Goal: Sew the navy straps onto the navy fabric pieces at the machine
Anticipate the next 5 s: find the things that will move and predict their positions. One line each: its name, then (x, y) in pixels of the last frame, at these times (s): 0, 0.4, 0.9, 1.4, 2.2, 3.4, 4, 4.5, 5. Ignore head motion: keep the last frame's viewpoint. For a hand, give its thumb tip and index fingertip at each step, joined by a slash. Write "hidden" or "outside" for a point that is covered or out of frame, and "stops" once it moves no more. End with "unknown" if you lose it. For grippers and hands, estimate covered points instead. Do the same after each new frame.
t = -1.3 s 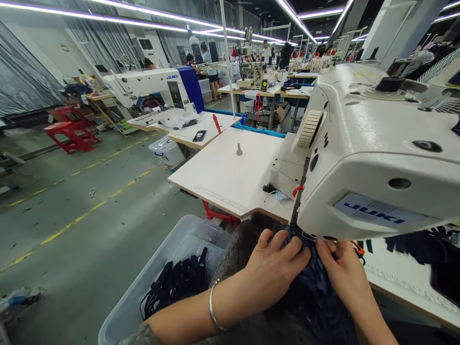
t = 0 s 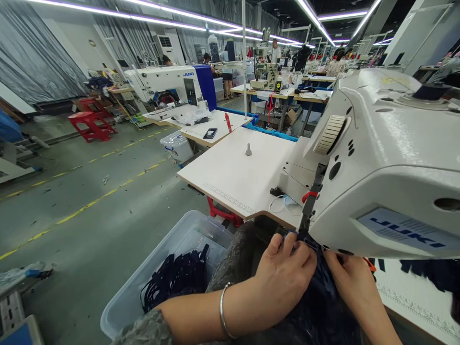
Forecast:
navy patterned fabric piece: (321, 295) (321, 295) (328, 299) (316, 301) (320, 298) (316, 276) (346, 344) (321, 312) (328, 328)
left hand: (308, 262)/(311, 252) (305, 261)/(310, 252) (319, 284)/(317, 257) (304, 281)/(325, 267) (306, 278)/(317, 257) (307, 274)/(315, 254) (346, 323)/(337, 313) (308, 263)/(308, 268) (326, 281)/(318, 266)
right hand: (324, 247)/(326, 258) (323, 247)/(326, 258) (328, 249)/(328, 248) (324, 252)/(326, 251) (326, 248)/(326, 249) (326, 264)/(318, 261) (364, 329)/(352, 322) (379, 226)/(384, 226) (383, 230)/(391, 229)

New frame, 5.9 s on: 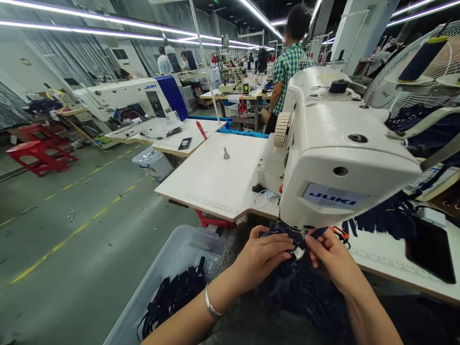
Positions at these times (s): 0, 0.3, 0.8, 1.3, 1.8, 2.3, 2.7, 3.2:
navy patterned fabric piece: (298, 283) (295, 282) (298, 285) (300, 287) stops
navy strap with metal slider: (316, 233) (309, 234) (309, 234) (298, 234) stops
left hand: (291, 255)/(295, 248) (291, 258)/(295, 249) (296, 263)/(302, 251) (300, 263)/(298, 244) (303, 262)/(298, 241) (304, 262)/(297, 243) (303, 266)/(293, 240) (300, 266)/(300, 247)
right hand: (308, 235)/(309, 235) (302, 235)/(302, 235) (303, 233)/(301, 227) (301, 222)/(297, 212) (299, 219)/(296, 210) (295, 216)/(293, 206) (292, 217)/(290, 207) (292, 219)/(292, 203)

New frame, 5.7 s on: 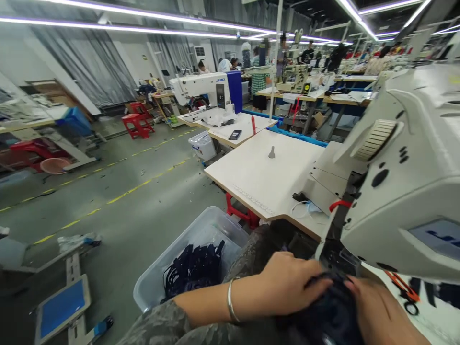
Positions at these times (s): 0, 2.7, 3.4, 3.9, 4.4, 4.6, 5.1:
navy patterned fabric piece: (329, 311) (322, 297) (345, 317) (345, 320) (346, 319) (345, 318) (341, 315)
left hand: (329, 289)/(316, 282) (315, 271)/(330, 262) (323, 277)/(339, 274) (318, 271)/(341, 271) (318, 271)/(341, 270) (320, 273)/(342, 271) (318, 271)/(338, 268)
right hand: (347, 297)/(343, 284) (360, 275)/(362, 268) (361, 274)/(352, 265) (360, 270)/(346, 261) (361, 273)/(348, 267) stops

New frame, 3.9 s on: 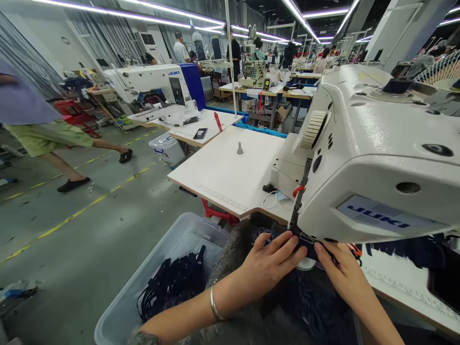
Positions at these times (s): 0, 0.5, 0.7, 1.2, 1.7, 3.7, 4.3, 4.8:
navy patterned fabric piece: (309, 295) (310, 294) (309, 293) (306, 291) (312, 297) (335, 317) (299, 306) (301, 304)
navy strap with metal slider: (309, 245) (310, 245) (309, 244) (307, 243) (308, 245) (363, 269) (301, 264) (301, 264)
right hand: (317, 246)/(308, 240) (318, 249)/(310, 246) (318, 247)/(310, 246) (316, 247)/(309, 247) (318, 245)/(317, 246) (365, 284)/(364, 275) (314, 283)/(307, 269) (310, 279)/(303, 263)

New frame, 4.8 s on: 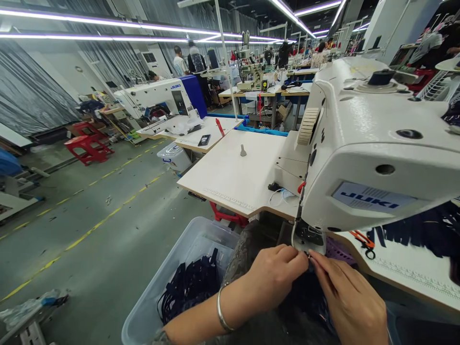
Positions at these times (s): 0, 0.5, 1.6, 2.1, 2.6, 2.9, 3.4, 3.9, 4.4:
navy patterned fabric piece: (310, 292) (313, 302) (314, 296) (296, 280) (312, 301) (314, 299) (316, 299) (315, 301) (315, 290)
navy strap with metal slider: (308, 255) (312, 261) (309, 267) (299, 279) (329, 279) (326, 272) (333, 278) (346, 291) (342, 264)
left hand: (293, 263)/(302, 267) (306, 268)/(303, 269) (299, 269)/(299, 263) (311, 296)/(313, 286) (313, 291)/(310, 283) (312, 288)/(312, 279) (311, 282)/(311, 278) (317, 285)/(309, 286) (317, 262)/(311, 252)
right hand: (319, 269)/(310, 253) (319, 269)/(311, 254) (317, 272)/(311, 273) unknown

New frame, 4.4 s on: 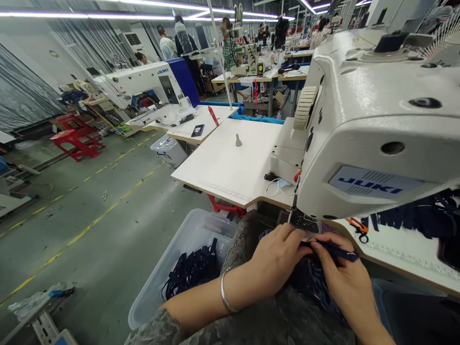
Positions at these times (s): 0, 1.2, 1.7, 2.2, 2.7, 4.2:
navy patterned fabric piece: (309, 276) (317, 278) (319, 278) (321, 277) (318, 255) (304, 284)
navy strap with metal slider: (336, 251) (313, 225) (315, 226) (315, 226) (313, 225) (332, 286)
left hand: (312, 250)/(306, 240) (309, 249)/(312, 229) (308, 247)/(311, 226) (307, 247)/(311, 226) (309, 251)/(307, 228) (304, 261)/(303, 253)
right hand: (317, 245)/(317, 241) (316, 212)/(311, 208) (317, 207)/(308, 203) (318, 209)/(308, 208) (319, 211)/(315, 217) (323, 296)/(316, 293)

